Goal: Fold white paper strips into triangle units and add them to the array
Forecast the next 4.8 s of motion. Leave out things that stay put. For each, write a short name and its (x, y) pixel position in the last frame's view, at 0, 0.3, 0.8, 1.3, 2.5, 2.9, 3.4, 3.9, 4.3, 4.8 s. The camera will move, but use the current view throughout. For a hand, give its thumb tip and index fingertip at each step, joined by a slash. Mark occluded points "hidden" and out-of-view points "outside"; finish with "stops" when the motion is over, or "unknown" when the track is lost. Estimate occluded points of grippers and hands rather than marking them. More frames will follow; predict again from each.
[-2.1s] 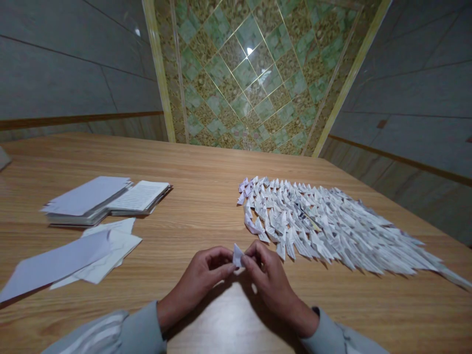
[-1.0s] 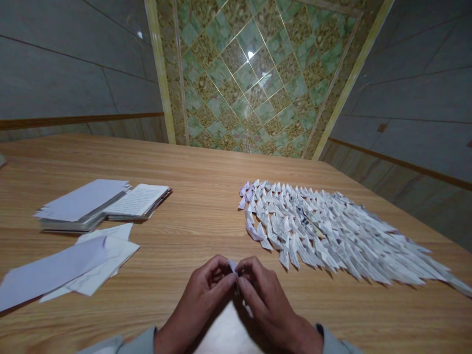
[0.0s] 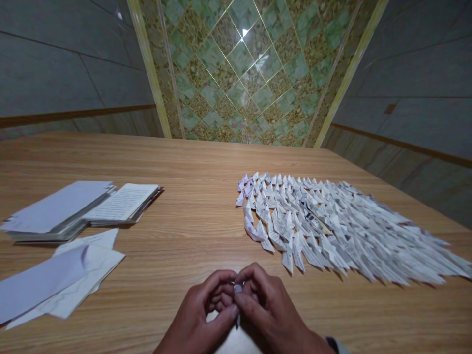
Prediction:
small folded paper boat: (237, 292) (237, 295) (243, 283) (241, 280) (237, 288) (239, 289) (243, 291) (244, 287) (248, 289) (240, 298)
left hand: (241, 305)/(243, 285) (239, 297)/(243, 279) (244, 295)/(244, 271) (238, 278)/(235, 282) (242, 290)/(240, 295) (242, 290)/(241, 297) (241, 282)/(244, 296) (244, 290)/(249, 307) (244, 287)/(248, 307) (239, 278)/(237, 303)
right hand: (234, 295)/(236, 295) (242, 293)/(234, 281) (247, 289)/(236, 276) (255, 282)/(247, 294) (244, 284)/(245, 292) (242, 281)/(243, 292) (246, 273)/(247, 289) (247, 274)/(251, 293) (249, 270)/(253, 292) (243, 279)/(252, 301)

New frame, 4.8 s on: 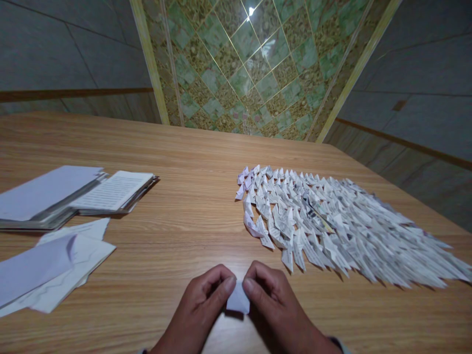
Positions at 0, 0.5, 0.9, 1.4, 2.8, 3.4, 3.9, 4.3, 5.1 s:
small folded paper boat: (238, 299) (239, 301) (242, 299) (234, 287) (235, 299) (237, 297) (236, 271) (235, 277) (235, 277)
left hand: (237, 278)/(234, 303) (243, 290)/(239, 304) (241, 286)/(239, 301) (234, 273)/(231, 287) (238, 281)/(235, 301) (239, 282)/(234, 300) (213, 258)/(215, 270) (216, 263)/(213, 276) (233, 282)/(219, 277)
right hand: (242, 280)/(250, 302) (238, 284)/(243, 295) (241, 278)/(245, 293) (242, 279)/(246, 294) (238, 282)/(239, 292) (238, 281)/(237, 296) (263, 265)/(256, 275) (248, 291)/(242, 289) (242, 284)/(248, 293)

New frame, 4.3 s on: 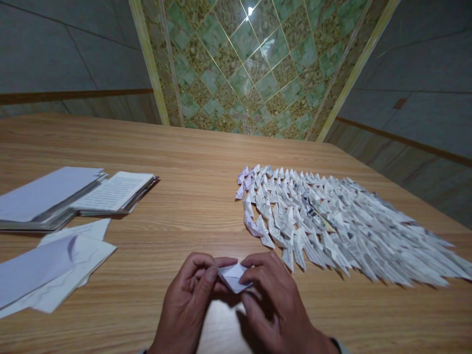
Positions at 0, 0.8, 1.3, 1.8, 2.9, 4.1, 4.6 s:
small folded paper boat: (235, 276) (235, 276) (239, 274) (233, 267) (214, 250) hidden (234, 188)
left hand: (216, 263)/(214, 275) (234, 282)/(219, 277) (232, 271)/(218, 264) (225, 258)/(216, 251) (205, 235)/(208, 226) (200, 240)/(202, 229) (200, 241)/(203, 230)
right hand: (248, 291)/(242, 288) (242, 283)/(249, 292) (248, 279)/(251, 280) (252, 273)/(246, 277) (213, 218)/(216, 220) unknown

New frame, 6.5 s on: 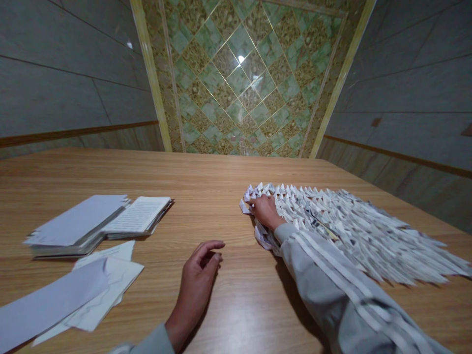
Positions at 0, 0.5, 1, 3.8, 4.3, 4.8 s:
white paper sheet: (77, 219) (77, 219) (77, 219) (74, 188) (147, 215) (130, 230)
white paper sheet: hidden hidden hidden (110, 211) (186, 240) (111, 293)
left hand: (221, 254)/(223, 247) (221, 254)/(223, 247) (221, 254)/(223, 248) (67, 188)/(61, 187) (130, 214)/(119, 213) (112, 221)/(108, 213)

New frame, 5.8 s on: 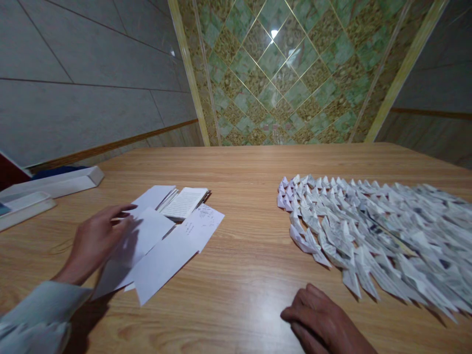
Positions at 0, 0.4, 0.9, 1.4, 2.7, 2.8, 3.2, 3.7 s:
white paper sheet with handwriting: (204, 224) (210, 225) (244, 214) (286, 293) (298, 295) (296, 296) (275, 283) (270, 292)
left hand: (136, 217)/(139, 211) (196, 220)/(189, 215) (215, 227)/(218, 228) (268, 306)/(274, 313) (284, 318)/(282, 321) (283, 313)/(279, 320) (252, 271)/(248, 288) (247, 249)/(239, 259)
right hand: (295, 320)/(284, 328) (298, 323)/(286, 334) (300, 318)/(292, 271) (307, 313)/(303, 319) (312, 313)/(306, 284) (311, 308)/(309, 305) (317, 294)/(304, 300) (314, 310)/(300, 316)

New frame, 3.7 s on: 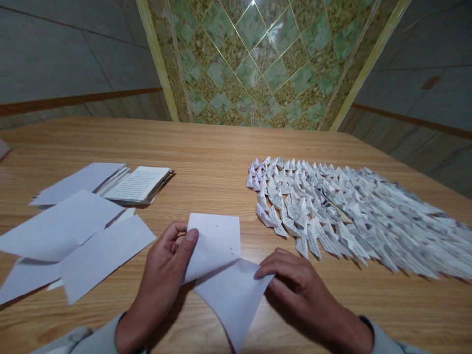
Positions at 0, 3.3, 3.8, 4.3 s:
white paper sheet with handwriting: (223, 267) (64, 231) stops
white paper sheet: (80, 181) (73, 177) (54, 149) (177, 199)
left hand: (204, 228)/(198, 239) (86, 178)/(57, 186) (42, 149)/(35, 148) (173, 227)/(169, 215)
right hand: (267, 276)/(254, 284) (257, 294)/(240, 286) unknown

